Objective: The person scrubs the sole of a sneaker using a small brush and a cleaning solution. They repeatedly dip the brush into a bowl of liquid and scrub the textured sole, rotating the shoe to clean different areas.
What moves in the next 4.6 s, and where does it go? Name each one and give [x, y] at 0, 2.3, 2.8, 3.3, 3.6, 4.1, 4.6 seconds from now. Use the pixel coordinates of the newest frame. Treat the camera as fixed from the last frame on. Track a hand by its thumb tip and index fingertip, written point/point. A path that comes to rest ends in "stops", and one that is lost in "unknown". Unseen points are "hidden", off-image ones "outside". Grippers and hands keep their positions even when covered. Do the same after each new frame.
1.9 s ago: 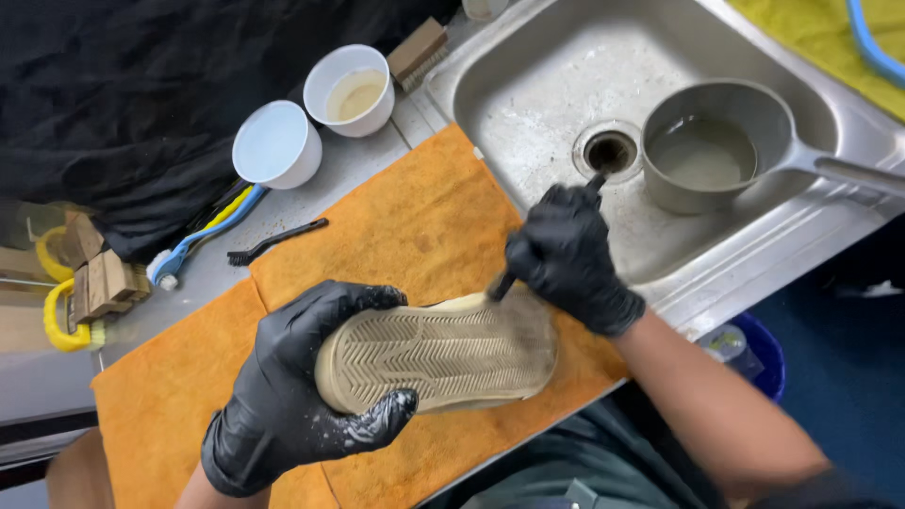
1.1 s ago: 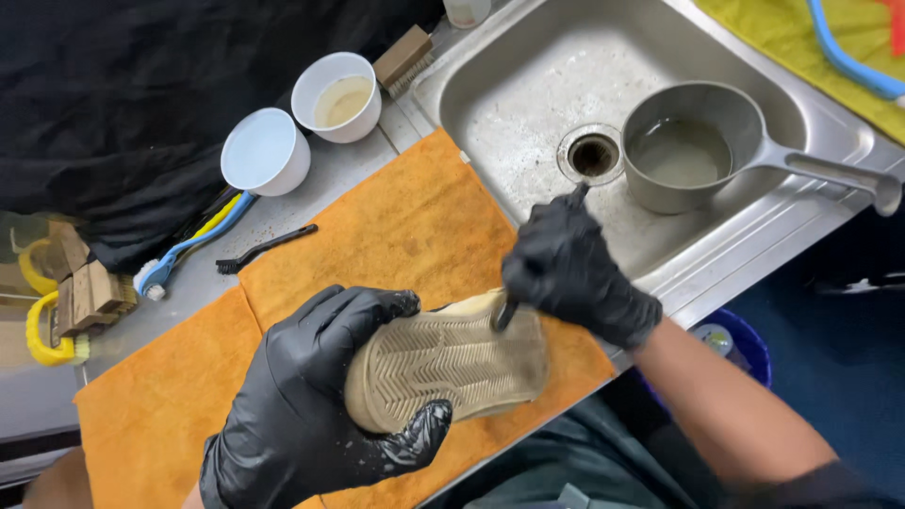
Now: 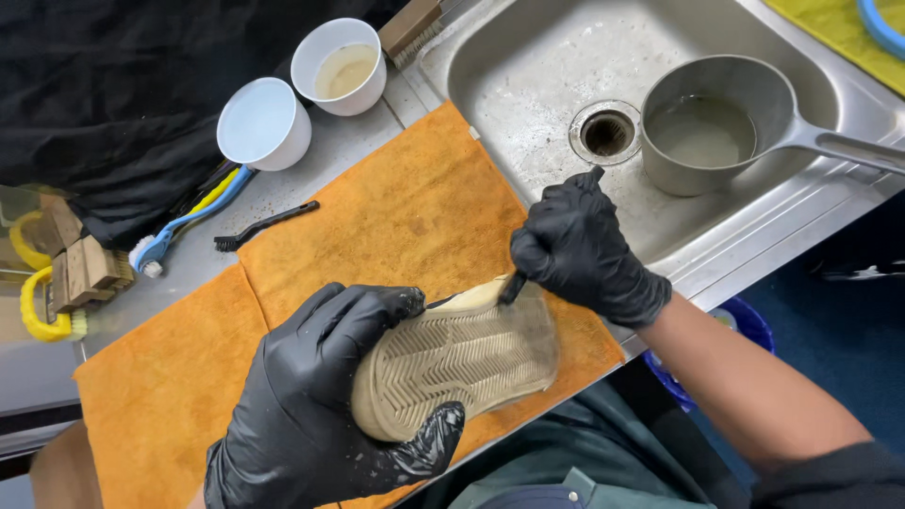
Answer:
black and white sneaker with cream sole: [455, 362] [413, 361] [410, 374] [371, 475] [329, 498] outside outside
small black wire brush: [552, 235] [626, 315] [518, 359] [628, 239] [621, 281] outside [461, 359]
left hand: [457, 412]/[419, 313] [352, 440]/[336, 373] [370, 452]/[348, 389] outside unknown
right hand: [525, 246]/[552, 266] [634, 309]/[616, 325] [530, 374]/[501, 343] [641, 243]/[642, 249] [624, 312]/[620, 306] outside [462, 345]/[468, 370]

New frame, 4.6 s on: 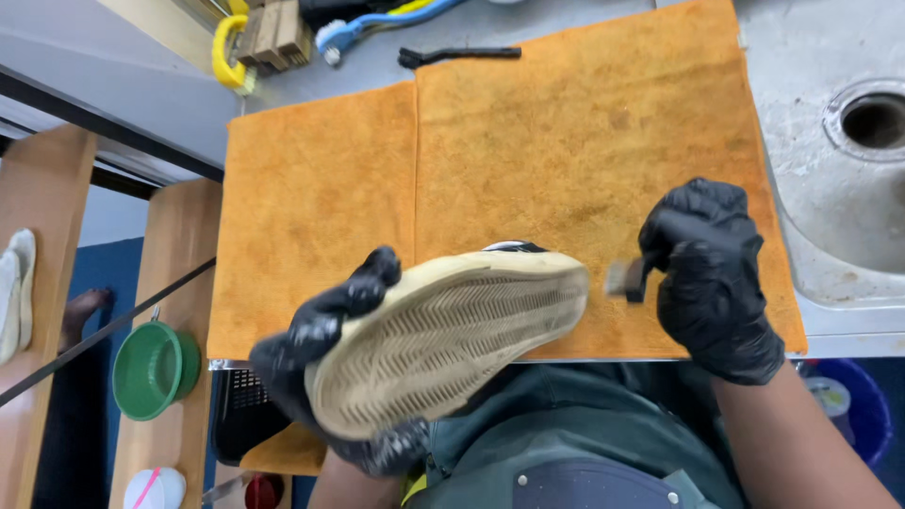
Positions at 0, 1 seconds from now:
black and white sneaker with cream sole: [445, 339] [514, 348]
small black wire brush: [653, 254] [627, 264]
left hand: [401, 278]/[405, 244] [478, 413]/[451, 372]
right hand: [665, 241]/[654, 269] [592, 263]/[618, 285]

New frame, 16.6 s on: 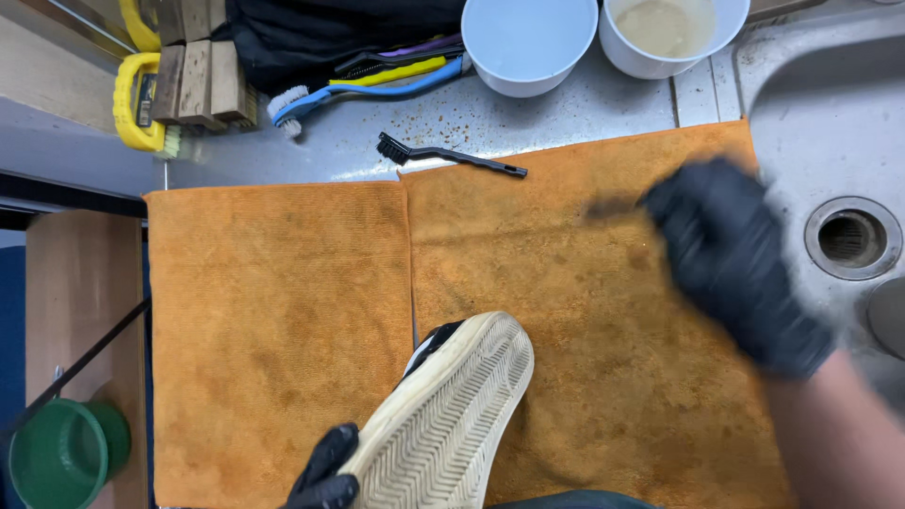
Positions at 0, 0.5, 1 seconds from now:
small black wire brush: [658, 205] [576, 304] [550, 369]
right hand: [656, 204]/[651, 213] [539, 331]/[552, 356] [527, 405]/[538, 421]

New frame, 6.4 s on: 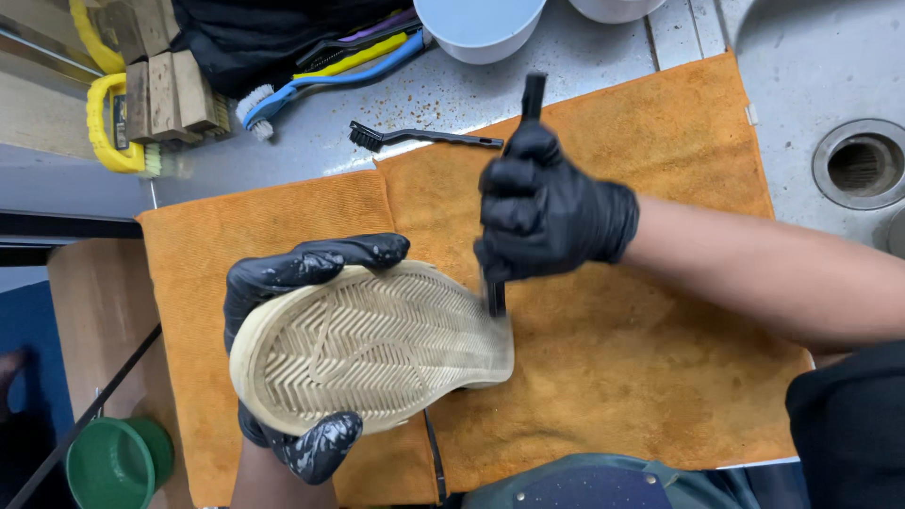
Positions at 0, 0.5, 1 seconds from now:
small black wire brush: [512, 198] [509, 235] [553, 287]
right hand: [498, 265]/[526, 268] [525, 252]/[545, 259] [523, 283]/[561, 309]

